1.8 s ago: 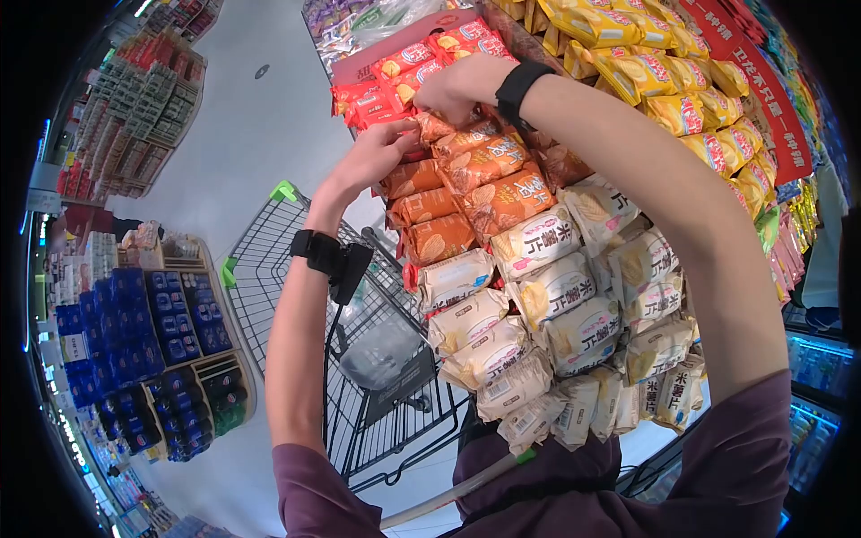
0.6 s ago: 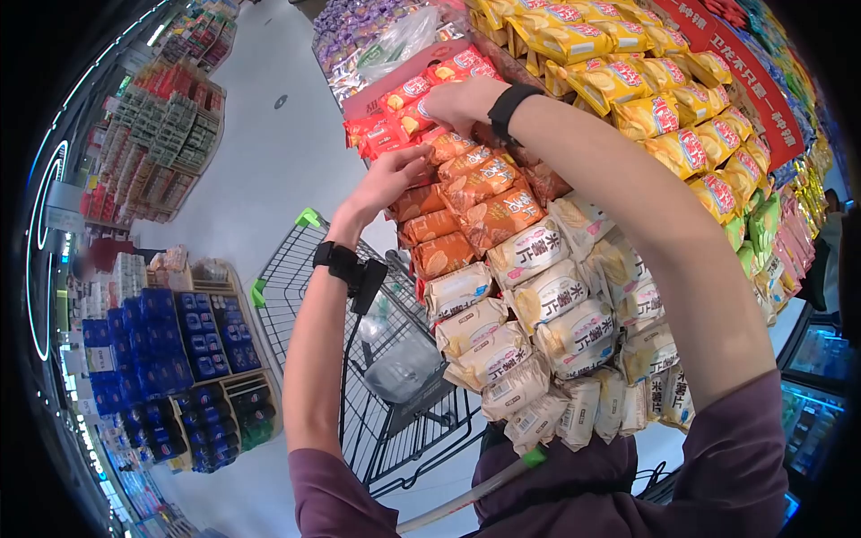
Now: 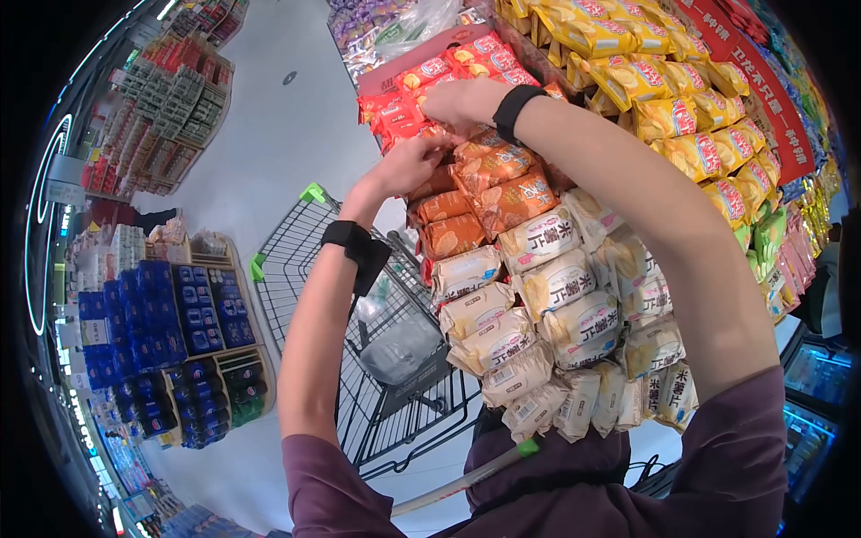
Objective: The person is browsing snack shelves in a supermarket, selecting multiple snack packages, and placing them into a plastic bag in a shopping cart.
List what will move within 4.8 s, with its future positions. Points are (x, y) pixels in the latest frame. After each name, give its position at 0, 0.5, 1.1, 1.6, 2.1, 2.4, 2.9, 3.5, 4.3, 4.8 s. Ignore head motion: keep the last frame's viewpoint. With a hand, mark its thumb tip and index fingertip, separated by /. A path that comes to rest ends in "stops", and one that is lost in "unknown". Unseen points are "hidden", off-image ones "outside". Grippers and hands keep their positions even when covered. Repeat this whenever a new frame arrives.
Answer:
clear plastic bag with green logo: (400, 354) (400, 354) (400, 354) (400, 354) (400, 354) (393, 354) (357, 389) (353, 415) (367, 445) (330, 454)
wire shopping cart with green corners: (370, 330) (370, 330) (370, 330) (367, 349) (354, 358) (362, 352) (361, 364) stops
left hand: (439, 156)/(454, 136) (387, 371)/(383, 352) (440, 470)/(421, 461) (445, 472)/(422, 469) (371, 470)/(355, 456) (370, 476)/(356, 468) (335, 440)/(309, 425) (307, 431)/(308, 425) (332, 469)/(337, 458) (306, 468)/(308, 456)
right hand: (462, 136)/(450, 120) (486, 151)/(462, 130) (520, 309)/(510, 285) (460, 377)/(442, 355) (331, 380)/(329, 364) (385, 355)/(402, 323) (346, 372)/(351, 368) (349, 379)/(348, 369) (390, 425)/(386, 422) (329, 454)/(330, 418)

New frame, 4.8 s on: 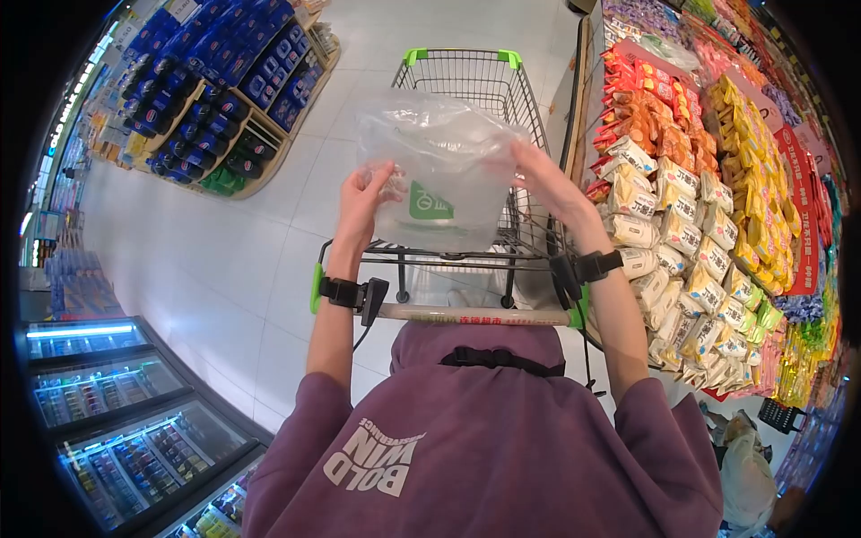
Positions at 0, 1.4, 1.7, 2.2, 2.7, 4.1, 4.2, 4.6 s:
clear plastic bag with green logo: (437, 172) (469, 206) (462, 186) (460, 188) (453, 182) (474, 188) (466, 181) (445, 161)
left hand: (390, 167)/(396, 165) (449, 226)/(450, 179) (387, 206)/(377, 191) (347, 180)/(359, 178) (358, 184)/(365, 183) (373, 186)/(334, 149) (396, 159)/(363, 109) (402, 137)/(399, 134)
right hand: (507, 141)/(495, 139) (486, 111)/(476, 124) (532, 97)/(533, 111) (540, 105)/(541, 115) (530, 129)/(519, 148) (504, 115)/(497, 118) (478, 108)/(468, 110) (529, 14)/(536, 16)

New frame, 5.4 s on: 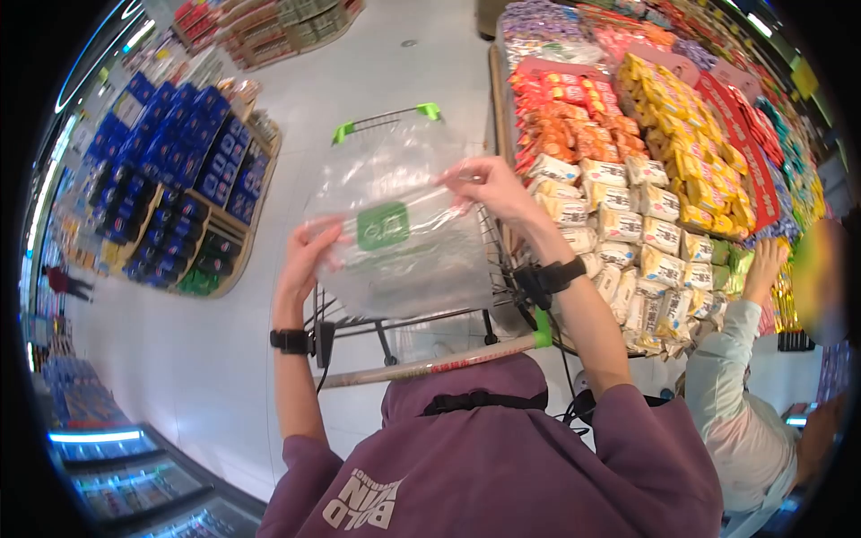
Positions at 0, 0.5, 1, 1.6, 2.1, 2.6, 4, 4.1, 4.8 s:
clear plastic bag with green logo: (400, 226) (429, 251) (427, 234) (469, 267) (484, 254) (438, 254) (397, 221) (401, 222) (431, 268)
left hand: (335, 230)/(342, 224) (334, 230)/(334, 252) (342, 224)/(336, 199) (390, 254)/(354, 236) (395, 272)/(374, 253) (400, 305)/(388, 291) (385, 229)/(377, 209) (386, 236)/(376, 215) (392, 267)/(394, 245)
right hand: (452, 192)/(440, 184) (487, 168)/(474, 155) (463, 213)/(466, 188) (524, 241)/(515, 213) (576, 184)/(568, 153) unknown

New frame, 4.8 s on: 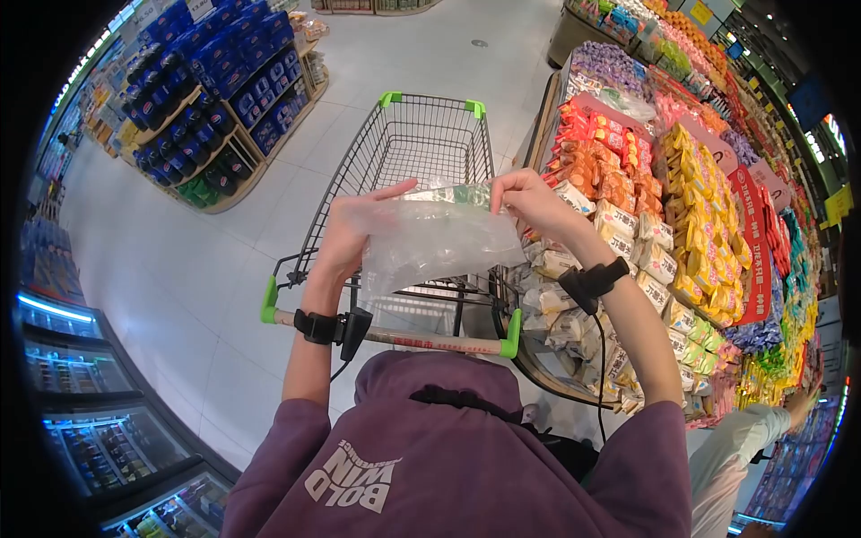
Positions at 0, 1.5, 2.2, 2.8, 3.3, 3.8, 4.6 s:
clear plastic bag with green logo: (433, 239) (547, 262) (480, 220) (422, 199) (391, 210) (351, 201) (364, 196)
left hand: (399, 222)/(408, 204) (557, 288)/(532, 226) (464, 221)/(461, 200) (399, 213)/(403, 204) (357, 213)/(376, 203) (324, 197)/(336, 187) (333, 222)/(331, 205)
right hand: (490, 197)/(479, 197) (574, 237)/(561, 163) (524, 209)/(496, 195) (440, 196)/(428, 184) (425, 232)/(393, 175) (375, 170)/(376, 173) (393, 150)/(396, 162)

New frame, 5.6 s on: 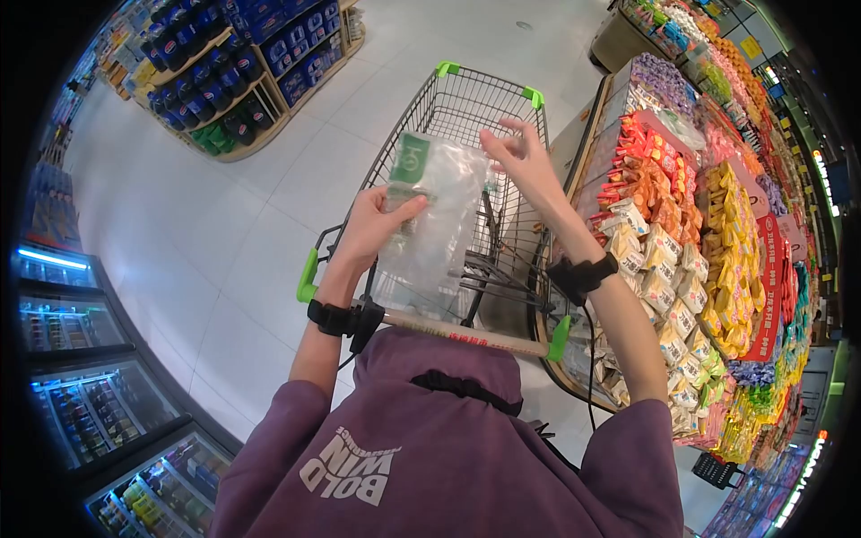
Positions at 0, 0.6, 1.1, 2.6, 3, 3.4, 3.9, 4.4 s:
clear plastic bag with green logo: (433, 208) (444, 209) (463, 187) (449, 172) (449, 164) (441, 146) (447, 117) (402, 154)
folded clear plastic bag with green print: (445, 175) (445, 175) (445, 175) (445, 175) (445, 168) (426, 165) (409, 149) (408, 136)
wire shopping cart with green corners: (464, 195) (464, 195) (464, 195) (448, 182) (444, 180) (449, 161) stops
left hand: (427, 201)/(428, 198) (405, 195)/(416, 193) (428, 184)/(429, 181) (354, 225)/(361, 221) (355, 221)/(364, 214) (397, 108)/(397, 99) (403, 132)/(406, 130) (396, 142)/(403, 138)
right hand: (484, 137)/(502, 125) (467, 193)/(452, 189) (472, 179)/(470, 167) (454, 174)/(460, 169) (456, 165)/(463, 165) (455, 135)/(454, 132) (461, 97)/(464, 100) (407, 142)/(418, 132)

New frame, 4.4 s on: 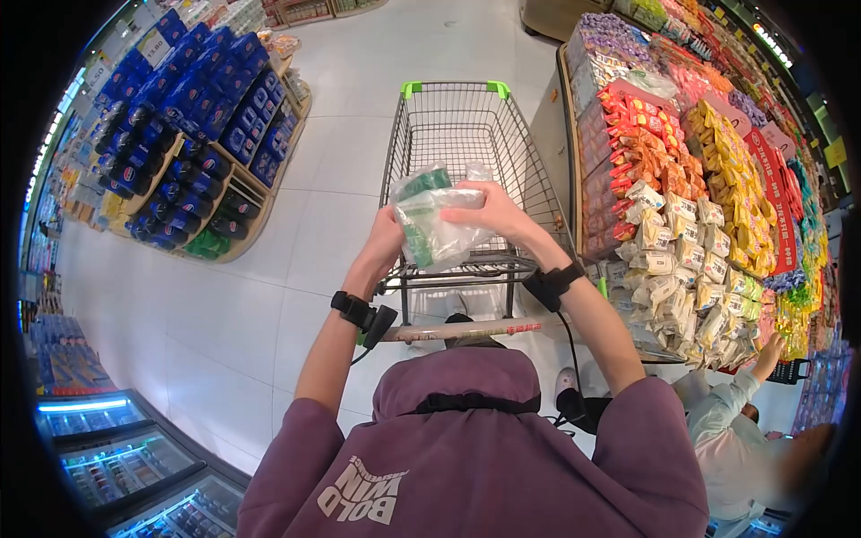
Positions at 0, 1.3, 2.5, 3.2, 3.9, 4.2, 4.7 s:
clear plastic bag with green logo: (439, 226) (428, 242) (411, 241) (414, 240) (407, 259) (398, 260) (362, 279)
folded clear plastic bag with green print: (428, 199) (427, 244) (414, 240) (418, 240) (411, 259) (400, 261) (353, 302)
left hand: (427, 215)/(429, 207) (423, 257)/(421, 230) (401, 248)/(394, 233) (407, 251)/(393, 246) (416, 274)/(408, 252) (413, 270)/(410, 251) (369, 277)/(349, 266)
right hand: (445, 217)/(444, 199) (435, 226)/(438, 199) (417, 238)/(429, 209) (415, 230)/(419, 216) (410, 259)/(407, 232) (395, 261)/(394, 231) (495, 195)/(492, 186)

